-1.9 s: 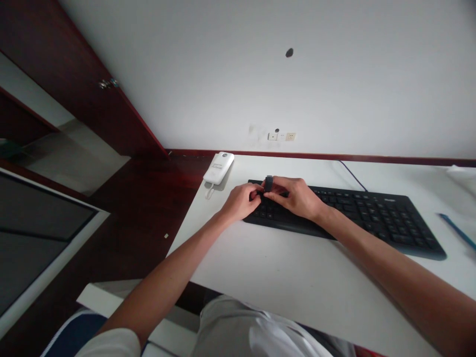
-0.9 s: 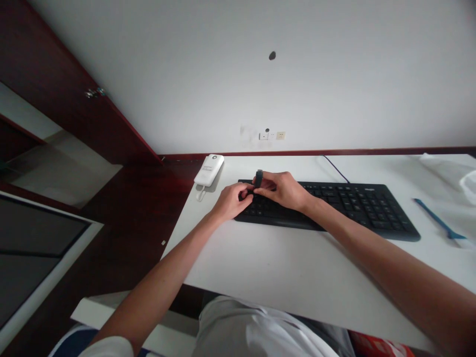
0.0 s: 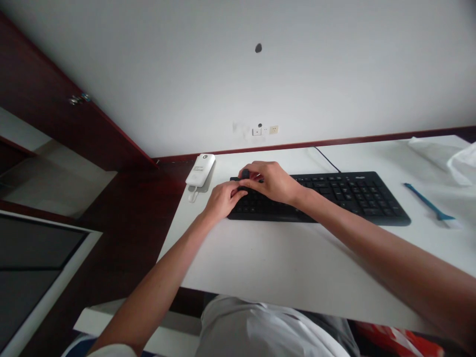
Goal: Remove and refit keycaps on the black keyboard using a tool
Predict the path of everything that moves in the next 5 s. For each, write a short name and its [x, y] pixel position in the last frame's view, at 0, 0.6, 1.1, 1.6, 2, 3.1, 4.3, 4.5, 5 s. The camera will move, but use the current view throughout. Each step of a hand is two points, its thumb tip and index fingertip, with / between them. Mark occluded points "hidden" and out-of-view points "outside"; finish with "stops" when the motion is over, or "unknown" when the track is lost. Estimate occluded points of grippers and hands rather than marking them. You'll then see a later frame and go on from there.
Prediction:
dark gray pen-shaped tool: [245, 176] [254, 175] [243, 181] [248, 179] [254, 178] [256, 174] [255, 174] [258, 170] [259, 172]
left hand: [246, 191]/[242, 194] [248, 190]/[247, 184] [246, 193]/[240, 196] [243, 192]/[246, 188] [239, 190]/[246, 187] [240, 191]/[246, 187] [240, 191]/[246, 188] [248, 198]/[248, 190] [253, 204]/[249, 189]
right hand: [241, 182]/[241, 181] [250, 177]/[250, 177] [243, 185]/[239, 185] [245, 188]/[244, 185] [248, 187]/[246, 183] [253, 170]/[254, 173] [251, 171]/[253, 173] [255, 166]/[257, 171] [257, 166]/[259, 170]

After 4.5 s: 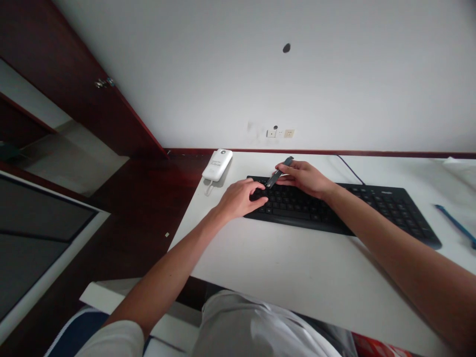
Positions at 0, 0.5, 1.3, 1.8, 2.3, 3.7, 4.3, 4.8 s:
dark gray pen-shaped tool: [279, 172] [279, 174] [275, 176] [274, 172] [273, 174] [275, 174] [268, 182] [271, 180]
left hand: [265, 198]/[265, 191] [270, 205]/[266, 190] [259, 195]/[262, 190] [257, 196]/[262, 190] [253, 196]/[260, 189] stops
right hand: [276, 167]/[277, 172] [278, 167]/[279, 172] [274, 173]/[275, 171] [266, 178]/[269, 177] [265, 181]/[266, 180] [269, 174]/[271, 174] [263, 191]/[262, 186] [264, 188]/[264, 183]

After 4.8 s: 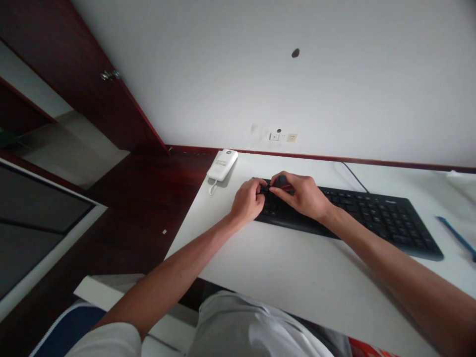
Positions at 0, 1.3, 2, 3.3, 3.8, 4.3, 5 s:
dark gray pen-shaped tool: [279, 182] [279, 180] [288, 178] [285, 178] [283, 176] [285, 176] [279, 176]
left hand: [256, 197]/[266, 187] [256, 197]/[267, 188] [271, 204]/[272, 193] stops
right hand: [272, 190]/[271, 186] [272, 191]/[275, 186] [286, 177]/[289, 174] [279, 179]/[288, 174] [278, 184]/[284, 174] [277, 184]/[283, 174] [277, 185]/[276, 175]

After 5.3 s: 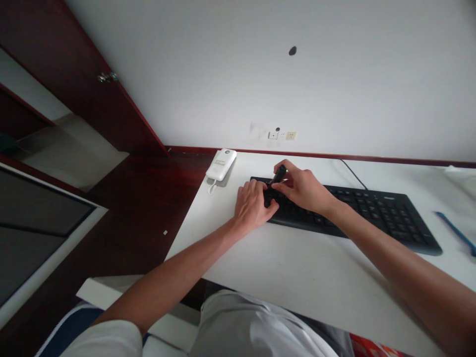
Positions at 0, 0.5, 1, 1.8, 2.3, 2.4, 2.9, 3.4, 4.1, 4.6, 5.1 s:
dark gray pen-shaped tool: [278, 176] [278, 179] [278, 181] [287, 171] [290, 171] [290, 171] [297, 166] stops
small black keycap: hidden hidden hidden hidden [268, 193] [269, 192] [257, 181] [256, 179] [271, 194] [267, 191] [269, 190]
left hand: [271, 200]/[266, 191] [270, 199]/[267, 191] [273, 197]/[268, 191] [271, 198]/[269, 187] [267, 195]/[270, 193] [268, 195]/[270, 192] [256, 184]/[258, 180] [257, 180]/[257, 179] [272, 194]/[274, 194] [268, 191]/[269, 191] [268, 190]/[272, 189]
right hand: [275, 185]/[275, 175] [274, 187]/[275, 178] [275, 189]/[273, 180] [280, 180]/[286, 170] [285, 173]/[292, 166] [288, 171]/[293, 166] [296, 164]/[299, 165] stops

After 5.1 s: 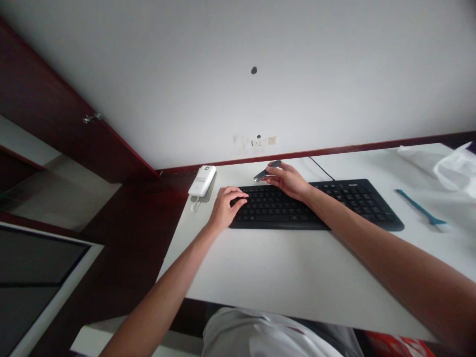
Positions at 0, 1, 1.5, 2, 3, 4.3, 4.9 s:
dark gray pen-shaped tool: [267, 171] [267, 171] [267, 172] [267, 172] [266, 173] [261, 177] [258, 180]
small black keycap: [246, 198] [248, 200] [246, 199] [247, 200] [242, 194] [229, 191] [240, 191]
left hand: [245, 199]/[249, 196] [247, 201]/[250, 197] [243, 197]/[245, 195] [246, 201]/[249, 198] [242, 196]/[243, 193] [224, 182]/[228, 187] [242, 193]/[241, 190]
right hand: [266, 168]/[268, 169] [265, 169]/[269, 169] [265, 170]/[269, 169] [265, 170]/[268, 170] [264, 171]/[268, 170] [262, 180]/[264, 173] [260, 183]/[262, 176]

